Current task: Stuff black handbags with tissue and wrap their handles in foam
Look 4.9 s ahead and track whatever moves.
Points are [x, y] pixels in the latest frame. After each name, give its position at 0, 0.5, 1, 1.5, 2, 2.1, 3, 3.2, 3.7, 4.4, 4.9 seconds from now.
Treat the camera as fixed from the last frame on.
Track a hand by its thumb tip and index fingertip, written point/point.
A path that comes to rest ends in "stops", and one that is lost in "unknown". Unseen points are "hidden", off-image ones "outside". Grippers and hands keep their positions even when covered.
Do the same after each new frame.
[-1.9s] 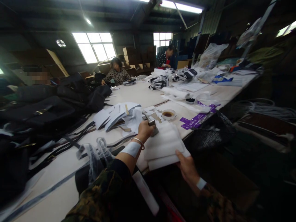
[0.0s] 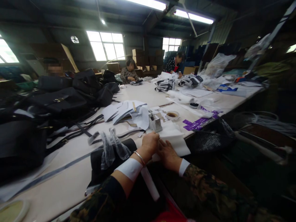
white foam sheet: [171, 141] [208, 170] [156, 197] [161, 181] [170, 135] [181, 126] [141, 153] [147, 148] [150, 146] [131, 178] [127, 179]
black handbag with gold zipper: [113, 163] [113, 163] [113, 163] [113, 163] [113, 163] [123, 185] [116, 210] [127, 207] [124, 213] [127, 211] [127, 204]
stack of white foam sheets: [172, 143] [166, 141] [152, 164] stops
left hand: [157, 140]/[157, 141] [181, 182]/[182, 179] outside [141, 221]/[146, 207] [164, 210]/[161, 182] [144, 181]/[142, 168] outside/[140, 214] [107, 206]/[101, 190] outside/[105, 204] outside [93, 217]/[97, 206]
right hand: [160, 160]/[151, 147] [156, 153]/[153, 145] [169, 163]/[158, 165] [178, 181]/[166, 175] [161, 179]/[158, 173] [170, 159]/[169, 157] [149, 180]/[154, 184] [151, 177]/[154, 177] [153, 182]/[155, 182] [147, 197]/[155, 198] [151, 204]/[151, 193]

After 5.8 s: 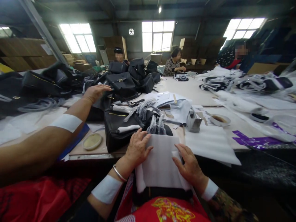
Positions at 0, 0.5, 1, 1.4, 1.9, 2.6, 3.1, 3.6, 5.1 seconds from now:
white foam sheet: [161, 162] [159, 163] [160, 167] [159, 173] stops
black handbag with gold zipper: [162, 176] [160, 178] [161, 183] stops
plastic-wrapped black strap: [153, 123] [153, 123] [151, 126] [146, 131] [181, 119] [179, 134] [154, 126] [157, 140] [156, 126]
left hand: [151, 148]/[151, 136] [140, 147]/[136, 137] [146, 145]/[148, 137] [153, 119]/[154, 125] [171, 147]/[172, 153] [179, 119]/[179, 130] [153, 107]/[156, 107] [142, 78]/[145, 79] [157, 140]/[153, 142]
right hand: [174, 158]/[174, 145] [170, 149]/[170, 138] [150, 120]/[154, 120] [148, 139]/[149, 133] [222, 85]/[187, 83] [180, 115]/[174, 109] [160, 136]/[158, 144] [166, 159]/[176, 168] [162, 144]/[160, 146]

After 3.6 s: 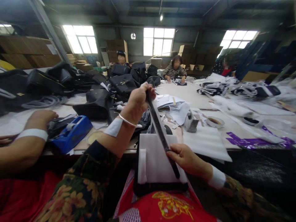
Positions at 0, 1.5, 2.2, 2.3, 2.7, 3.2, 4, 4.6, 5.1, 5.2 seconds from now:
plastic-wrapped black strap: [160, 131] [158, 122] [157, 120] [157, 120] [150, 123] [148, 124] [153, 127] [147, 128] stops
left hand: [147, 80]/[150, 81] [159, 134]/[155, 136] [157, 142]/[158, 148] [158, 144]/[157, 151] [155, 141]/[152, 145] [159, 148]/[156, 151] [156, 148]/[156, 151] [150, 142]/[150, 146] [150, 140]/[148, 145] [151, 142]/[149, 147]
right hand: [167, 151]/[174, 158] [163, 139]/[161, 142] [158, 136]/[161, 144] [157, 137]/[162, 144] [156, 148]/[155, 151] [152, 143]/[153, 147] [153, 144]/[156, 149] [154, 143]/[157, 151] [154, 146]/[154, 152] [155, 149]/[155, 154]

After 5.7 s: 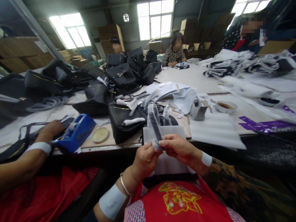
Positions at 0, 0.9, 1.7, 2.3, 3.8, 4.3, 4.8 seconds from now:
black handbag with gold zipper: [169, 168] [169, 168] [169, 168] [169, 168] [169, 168] [166, 165] [167, 160]
plastic-wrapped black strap: [155, 128] [157, 134] [158, 136] [157, 136] [159, 140] stops
left hand: [161, 153]/[163, 153] [161, 153]/[160, 154] [160, 143]/[159, 149] [161, 147]/[158, 151] [149, 161]/[148, 162] [155, 170]/[155, 169] [158, 162]/[154, 153]
right hand: [158, 143]/[164, 147] [158, 150]/[160, 153] [156, 147]/[161, 151] [158, 136]/[161, 140] [160, 141]/[164, 143] [159, 141]/[164, 144] [156, 144]/[162, 151]

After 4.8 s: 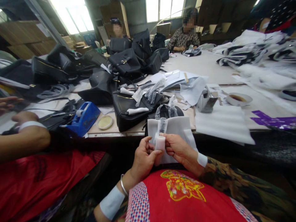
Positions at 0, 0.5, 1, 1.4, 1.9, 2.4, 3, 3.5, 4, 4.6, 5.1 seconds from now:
black handbag with gold zipper: [169, 148] [172, 143] [175, 142] [174, 143] [173, 143] [171, 146] [171, 144] [171, 141] [168, 145] [171, 143] [172, 139]
plastic-wrapped black strap: [162, 128] [161, 128] [162, 127] [162, 128] [161, 128] [160, 131] [161, 130] [161, 129] [161, 142] [162, 129] [162, 128]
left hand: [160, 150]/[157, 142] [159, 146]/[161, 146] [160, 148]/[163, 148] [160, 148]/[164, 146] [158, 148]/[160, 152] [155, 158]/[156, 155] [160, 152]/[163, 153] [164, 148]/[164, 153] [164, 149]/[164, 155] [160, 146]/[161, 155] [160, 146]/[160, 154]
right hand: [159, 133]/[164, 140] [163, 149]/[163, 152] [163, 149]/[162, 154] [161, 153]/[161, 156] [161, 153]/[160, 157] [160, 154]/[160, 157] [161, 156]/[158, 160] [162, 157]/[162, 160] [163, 147]/[153, 147] [168, 118]/[166, 113] [181, 103]/[182, 104]

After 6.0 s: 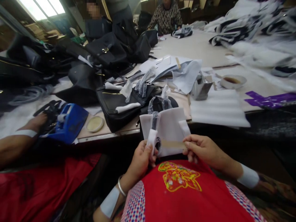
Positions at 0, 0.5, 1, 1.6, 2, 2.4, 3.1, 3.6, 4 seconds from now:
black handbag with gold zipper: [166, 139] [167, 141] [167, 142] [162, 140] stops
strip of brown tape: [172, 144] [168, 150] [164, 151] [143, 146] [143, 150] hidden hidden hidden hidden
left hand: [152, 143]/[152, 144] [155, 145]/[153, 144] [155, 147]/[152, 144] [152, 148]/[147, 142] [153, 150]/[150, 153] [153, 152]/[153, 153] [154, 154]/[151, 154] [150, 150]/[150, 156] [150, 149]/[153, 150]
right hand: [181, 143]/[183, 145] [178, 151]/[175, 151] [170, 154]/[175, 164] [151, 150]/[152, 154] [152, 151]/[155, 154] [154, 151]/[156, 155] [152, 152]/[157, 157] [153, 158]/[151, 156] [148, 156]/[154, 160]

